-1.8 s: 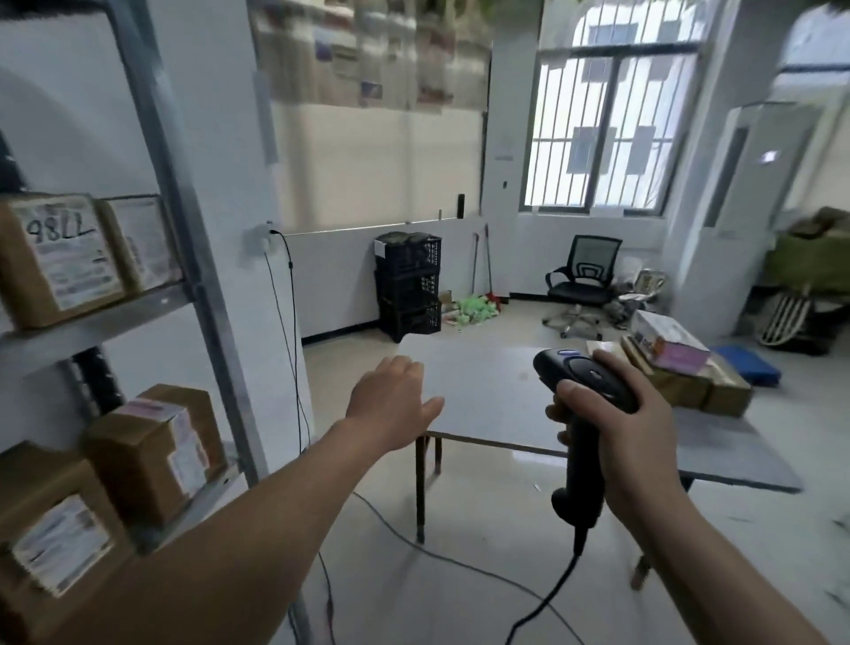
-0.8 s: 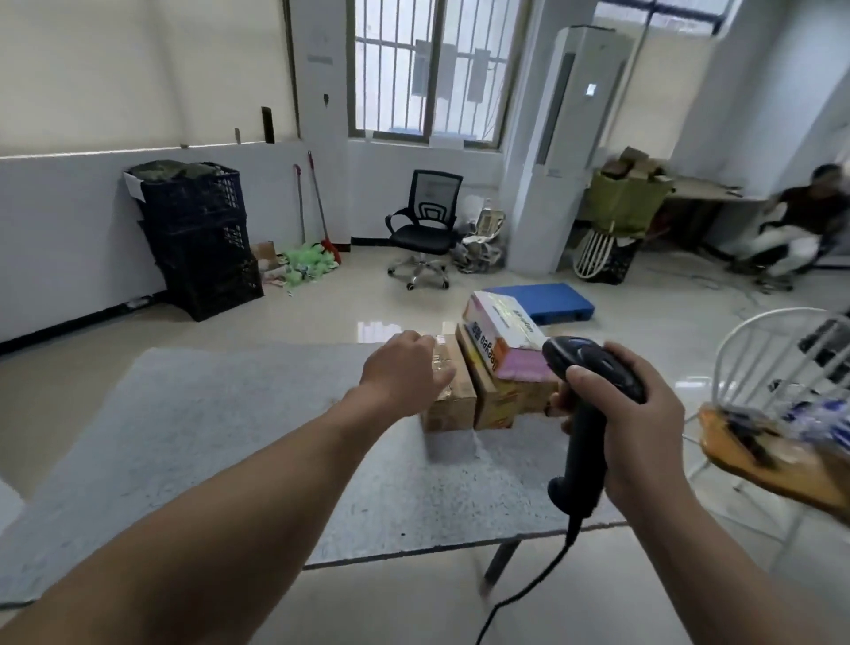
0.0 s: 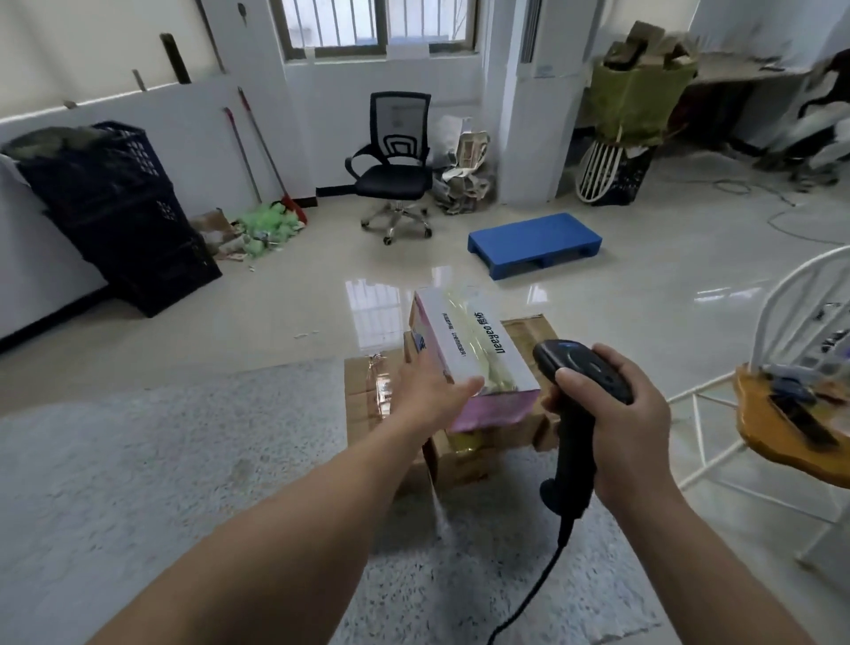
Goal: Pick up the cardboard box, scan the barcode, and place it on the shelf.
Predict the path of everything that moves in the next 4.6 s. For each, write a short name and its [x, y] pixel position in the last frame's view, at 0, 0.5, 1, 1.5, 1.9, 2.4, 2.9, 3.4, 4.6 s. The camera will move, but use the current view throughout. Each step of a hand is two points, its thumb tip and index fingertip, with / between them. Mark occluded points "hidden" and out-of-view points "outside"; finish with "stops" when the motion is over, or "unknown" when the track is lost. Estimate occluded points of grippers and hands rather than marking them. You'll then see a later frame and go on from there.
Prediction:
black barcode scanner: [576, 418] [601, 377] [576, 374] [419, 429] [237, 517] [181, 545] [187, 581] [160, 616] outside
white and pink Deeyeo box: [473, 356] [473, 356] [443, 353] [315, 429] [196, 561] [189, 549] [144, 604] [101, 510] [28, 467]
left hand: [483, 376]/[443, 349] [540, 355]/[473, 328] [499, 362]/[444, 327] [309, 440]/[290, 388] [136, 609]/[162, 553] [184, 617]/[139, 561] outside/[82, 590] [63, 610]/outside outside
right hand: [556, 373]/[582, 346] [584, 341]/[606, 319] [560, 336]/[579, 312] [392, 388]/[418, 349] [200, 480]/[236, 427] [151, 505]/[177, 452] [153, 539]/[176, 484] [80, 602]/[157, 490] outside/[44, 516]

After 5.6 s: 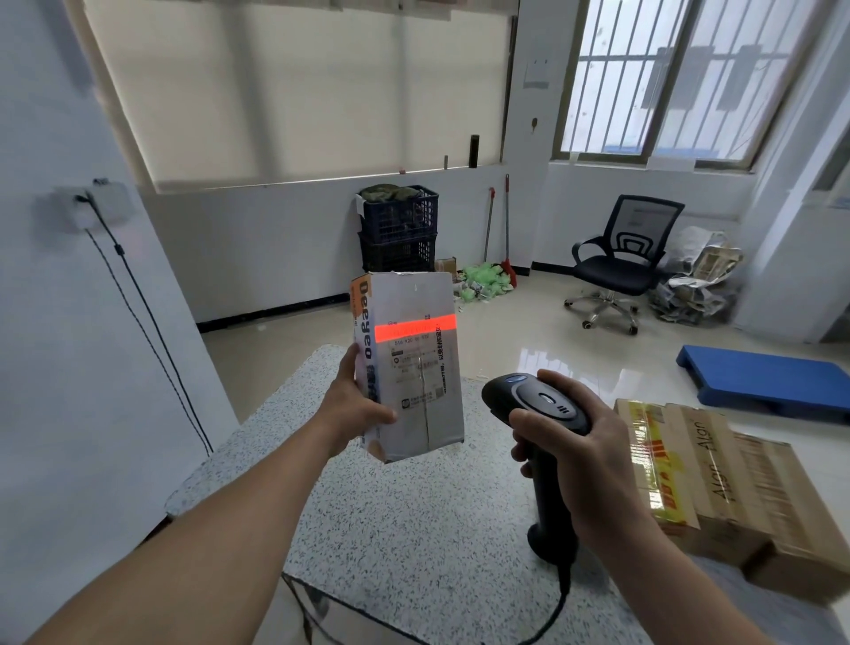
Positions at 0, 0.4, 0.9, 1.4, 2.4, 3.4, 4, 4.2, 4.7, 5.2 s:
black barcode scanner: [543, 455] [560, 462] [561, 467] [558, 471] [476, 505] outside outside outside outside outside
white and pink Deeyeo box: [409, 364] [412, 365] [410, 356] [400, 355] [329, 401] outside outside outside outside outside
left hand: [395, 422]/[368, 341] [398, 424]/[370, 342] [398, 416]/[361, 335] [386, 417]/[350, 334] [312, 472]/[273, 380] outside outside outside outside outside
right hand: [514, 424]/[527, 373] [531, 433]/[540, 376] [527, 444]/[547, 368] [524, 448]/[534, 383] [437, 493]/[454, 398] outside outside outside outside outside

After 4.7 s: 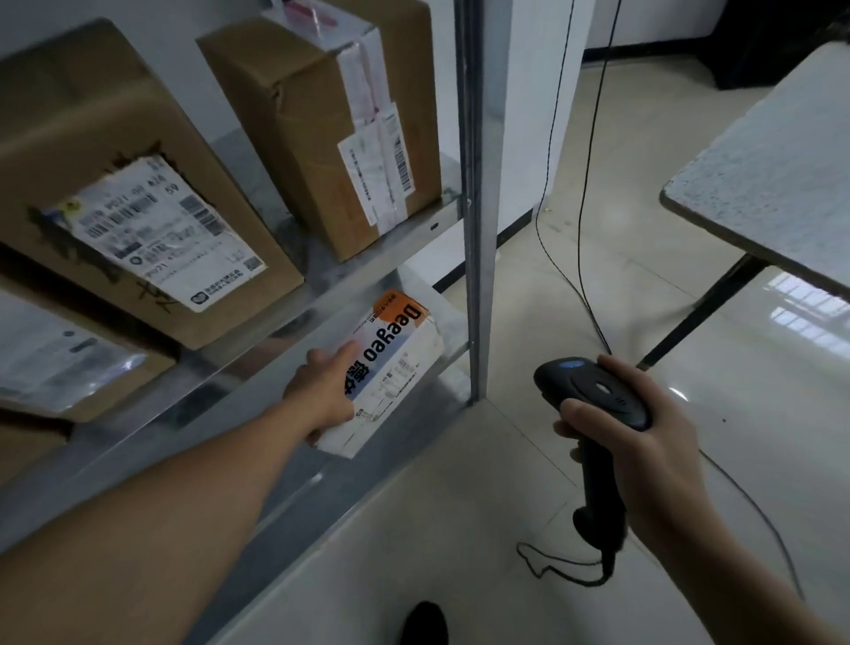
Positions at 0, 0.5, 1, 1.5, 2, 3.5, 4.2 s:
black barcode scanner: [595, 442] [552, 426] [546, 425] [610, 451] outside hidden hidden
white and pink Deeyeo box: [381, 371] [398, 347] [403, 339] [406, 333] [406, 333] hidden hidden
left hand: [345, 406]/[352, 352] [369, 372]/[381, 332] [375, 368]/[392, 330] [432, 366]/[423, 330] [802, 328]/[782, 255] outside outside
right hand: [559, 412]/[589, 357] [522, 404]/[550, 357] [524, 411]/[548, 361] [581, 427]/[611, 369] outside unknown

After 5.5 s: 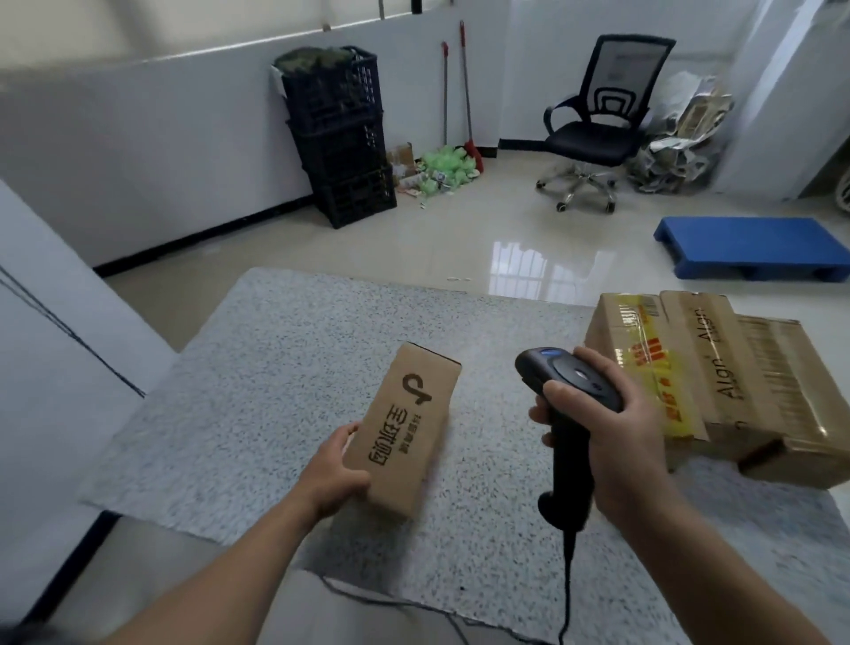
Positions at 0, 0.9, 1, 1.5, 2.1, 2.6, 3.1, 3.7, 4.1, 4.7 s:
black barcode scanner: [570, 428] [519, 415] [510, 417] [488, 457] [442, 484] [473, 542] outside outside outside hidden
narrow brown cardboard box: [404, 428] [348, 437] [347, 434] [328, 443] [300, 424] [276, 382] [226, 393] [130, 377] [57, 401] outside
left hand: [371, 489]/[369, 428] [325, 471]/[307, 432] [356, 472]/[317, 421] [332, 485]/[292, 425] [305, 489]/[264, 407] [305, 470]/[222, 367] [270, 501]/[157, 370] [189, 484]/[47, 364] [136, 514]/outside [34, 612]/outside
right hand: [545, 390]/[570, 345] [491, 381]/[517, 336] [482, 383]/[506, 338] [458, 418]/[489, 367] [405, 444]/[441, 384] [422, 515]/[439, 392] [467, 636]/[458, 420] outside/[340, 453] outside/[247, 485] unknown

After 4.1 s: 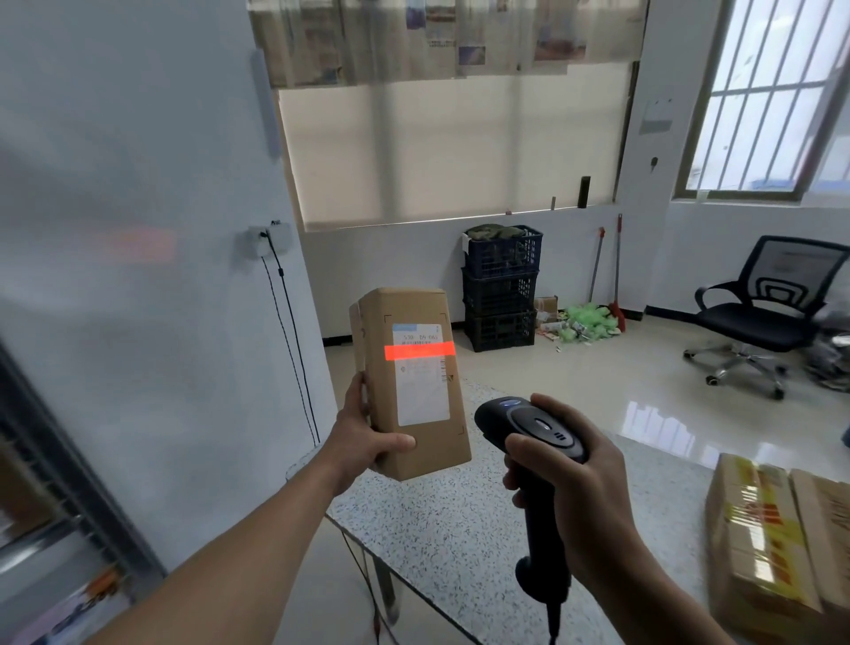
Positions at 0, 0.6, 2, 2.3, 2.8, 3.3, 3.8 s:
black barcode scanner: [538, 485] [511, 490] outside outside outside outside outside
narrow brown cardboard box: [412, 382] [380, 392] outside outside outside outside outside
left hand: [417, 441]/[379, 371] [384, 458]/[341, 379] outside outside outside outside outside
right hand: [509, 454]/[520, 396] [480, 459]/[498, 392] outside outside outside outside outside

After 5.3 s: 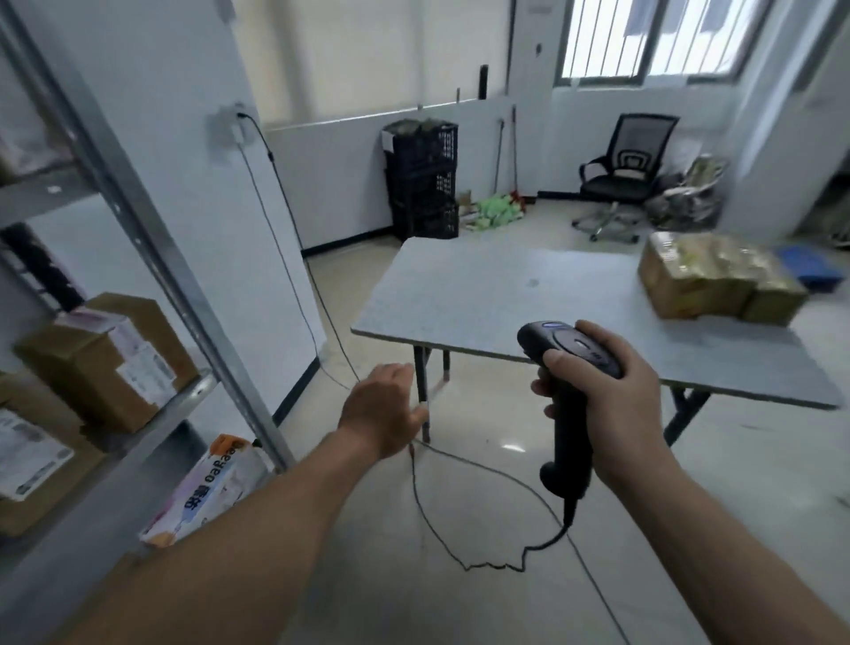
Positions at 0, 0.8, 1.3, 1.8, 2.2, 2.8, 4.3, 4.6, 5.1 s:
black barcode scanner: [571, 400] [795, 251] [801, 214] [803, 224] [783, 232] [676, 245] [674, 184] [681, 178] [692, 168]
cardboard box with yellow tape: [679, 275] [679, 275] [679, 275] [676, 267] [658, 275] [572, 299] [551, 223] [550, 221] [544, 219]
left hand: [422, 401]/[408, 366] [649, 260]/[630, 243] [695, 241]/[673, 230] [727, 267]/[692, 256] [689, 278]/[661, 261] [576, 291]/[558, 272] [550, 187]/[565, 179] [549, 184]/[566, 176] [543, 184]/[564, 173]
right hand: [543, 360]/[568, 321] [783, 218]/[808, 198] [795, 188]/[805, 183] [796, 206]/[802, 199] [773, 214]/[779, 211] [664, 229]/[670, 221] [659, 187]/[651, 167] [663, 182]/[658, 160] [669, 179]/[674, 146]

